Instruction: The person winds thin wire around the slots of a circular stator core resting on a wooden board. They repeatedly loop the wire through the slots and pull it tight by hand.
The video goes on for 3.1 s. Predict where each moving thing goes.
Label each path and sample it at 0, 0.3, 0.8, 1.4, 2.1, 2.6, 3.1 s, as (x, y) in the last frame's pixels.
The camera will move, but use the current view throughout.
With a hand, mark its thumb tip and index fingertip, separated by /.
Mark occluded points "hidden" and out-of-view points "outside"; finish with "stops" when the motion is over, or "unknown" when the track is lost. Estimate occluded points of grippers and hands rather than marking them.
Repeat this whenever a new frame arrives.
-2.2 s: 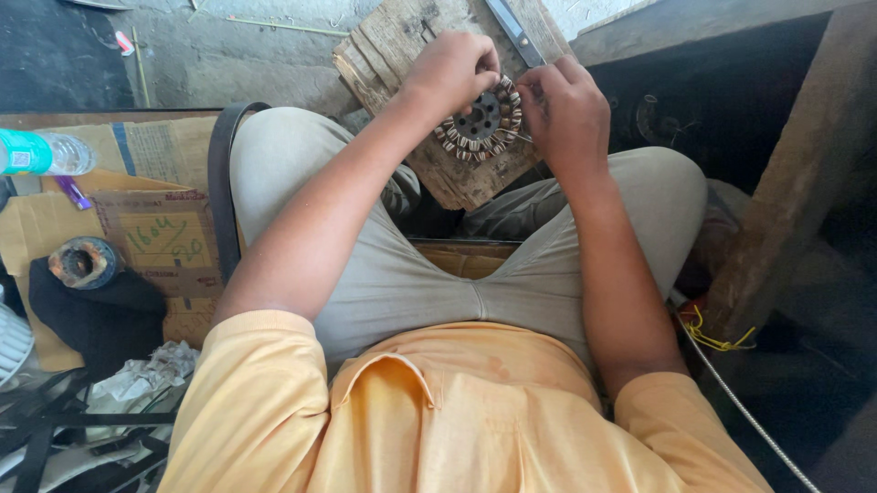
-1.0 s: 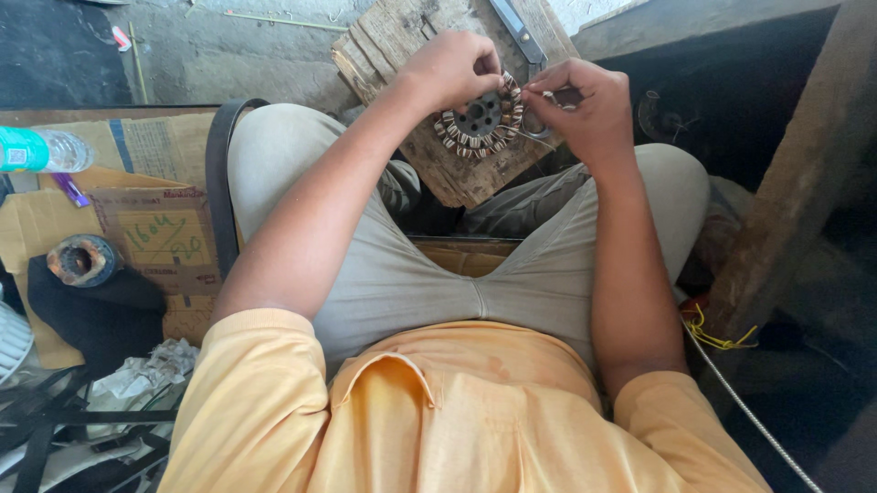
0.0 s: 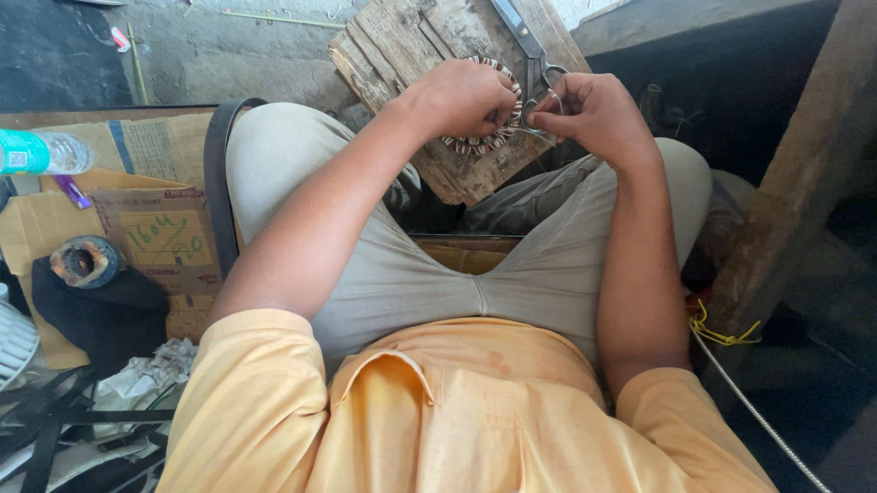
white thread with thin wire tip: (534, 112) (534, 113) (529, 115) (528, 122) stops
left hand: (489, 121)/(491, 120) (495, 121)/(496, 121) (483, 110)/(492, 106) (488, 118)/(492, 116) (479, 113)/(486, 114) stops
right hand: (533, 118)/(542, 115) (531, 119)/(541, 115) (523, 124)/(536, 120) (520, 133)/(530, 126) (512, 137)/(525, 125) (523, 136)/(534, 125) (516, 137)/(531, 127)

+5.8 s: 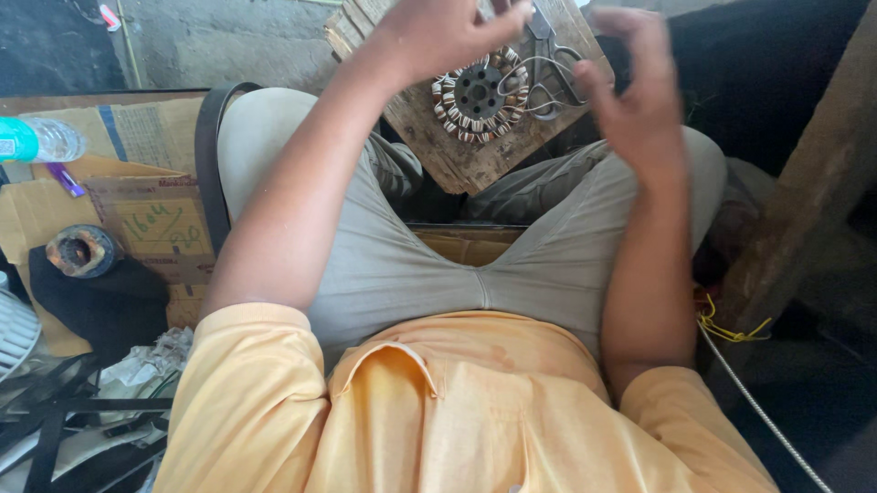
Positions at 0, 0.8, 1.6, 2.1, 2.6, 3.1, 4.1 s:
white thread with thin wire tip: (540, 104) (539, 106) (545, 101) (550, 94) (548, 100) (558, 86) (554, 110)
round wound stator core: (480, 93) (480, 93) (480, 93) (487, 90) (494, 91) (495, 91) (507, 92)
left hand: (521, 15)/(505, 15) (516, 47)/(502, 35) (524, 46)/(509, 34) (503, 110)/(504, 99) (506, 114)/(509, 107) (516, 123)/(516, 123) (541, 127)/(515, 108)
right hand: (576, 62)/(596, 16) (562, 112)/(578, 47) (552, 60)/(564, 50) (567, 72)/(578, 65) (548, 84)/(566, 74) (556, 77)/(575, 67) (549, 82)/(566, 76)

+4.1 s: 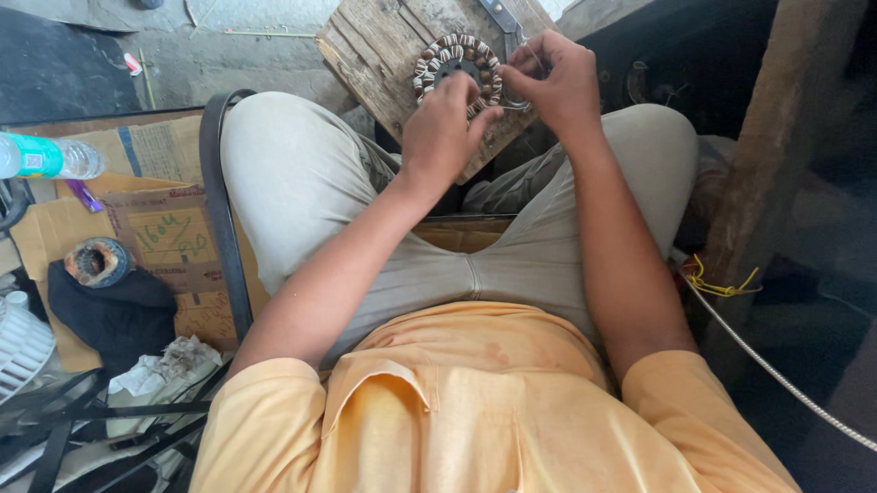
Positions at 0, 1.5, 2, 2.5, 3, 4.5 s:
white thread with thin wire tip: (510, 96) (506, 97) (506, 94) (506, 90) (503, 89) (492, 107)
left hand: (498, 113)/(472, 96) (485, 106)/(483, 88) (490, 93)/(499, 84) (481, 81)/(485, 71) (464, 89)/(487, 82) (462, 96)/(459, 91)
right hand: (502, 69)/(518, 62) (503, 81)/(507, 73) (508, 72)/(512, 53) (508, 68)/(514, 61) (504, 79)/(512, 71) (496, 103)/(508, 99)

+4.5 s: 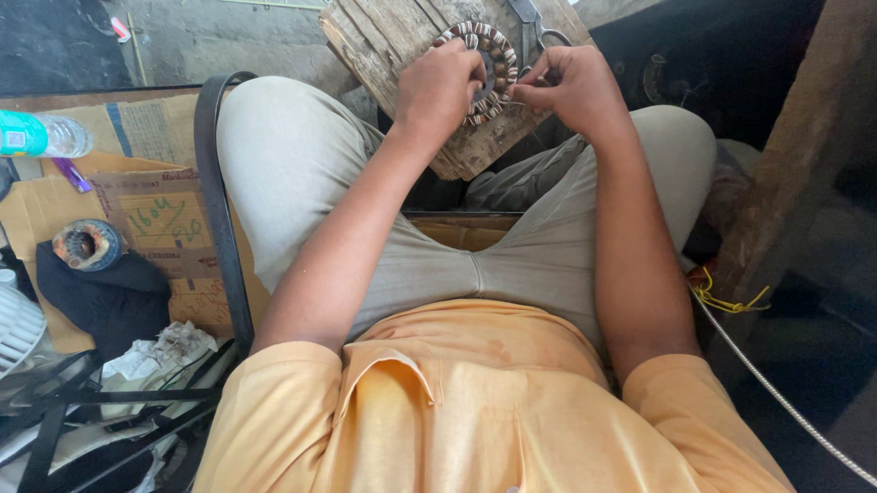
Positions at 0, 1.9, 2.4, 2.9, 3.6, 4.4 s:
white thread with thin wire tip: (510, 96) (444, 63) (424, 39) (559, 64) (513, 87) (534, 92)
right hand: (514, 92)/(526, 88) (509, 92)/(508, 79) (466, 88)/(463, 65) (601, 70)/(603, 58) (518, 62)/(516, 43) (536, 40)/(542, 39)

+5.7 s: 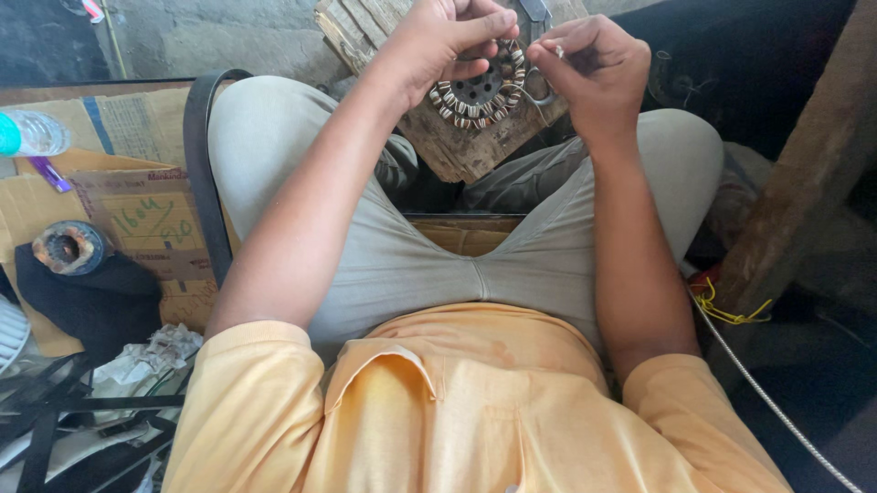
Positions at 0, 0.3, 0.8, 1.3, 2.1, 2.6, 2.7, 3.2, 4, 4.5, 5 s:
white thread with thin wire tip: (537, 79) (536, 82) (530, 91) (532, 84) (533, 79) (530, 82) (536, 88) (524, 100) (530, 92) (526, 95) (535, 82)
left hand: (509, 19)/(506, 27) (508, 56)/(501, 47) (496, 87)/(497, 81) (497, 93)/(499, 90) (489, 90)/(494, 86) (486, 92)/(502, 90) (483, 92)/(502, 91) (479, 108)/(506, 98) (476, 114)/(508, 97) (474, 116)/(513, 99) (478, 102)/(496, 90)
right hand: (536, 48)/(558, 54) (552, 50)/(571, 55) (548, 76)/(563, 75) (536, 89)/(550, 83) (533, 80)/(548, 72) (531, 82)/(549, 84) (536, 84)/(552, 88) (525, 108)/(540, 107) (549, 81)/(557, 89) (528, 96)/(547, 102) (530, 79)/(540, 85)

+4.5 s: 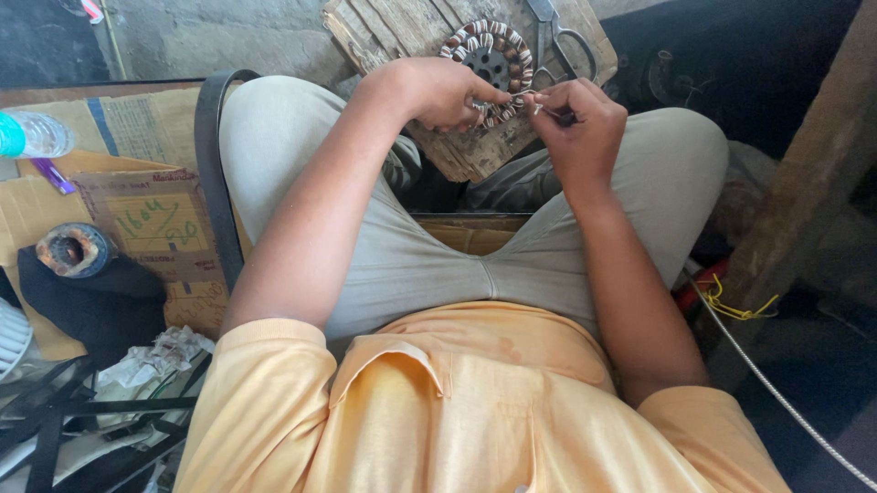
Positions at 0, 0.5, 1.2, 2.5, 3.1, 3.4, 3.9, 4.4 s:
white thread with thin wire tip: (526, 97) (534, 84) (516, 87) (410, 133) (554, 38) (577, 65) (539, 74) (540, 83)
left hand: (474, 119)/(513, 101) (478, 104)/(496, 92) (479, 84)/(473, 64) (58, 195)/(90, 227) outside (490, 27)/(486, 23) (521, 41)/(516, 35) (521, 58)/(518, 59)
right hand: (528, 99)/(546, 104) (530, 81)/(540, 87) (519, 85)/(531, 79) (503, 98)/(502, 75) (613, 53)/(602, 74) (636, 56)/(640, 63) (537, 63)/(546, 39) (534, 73)/(547, 64)

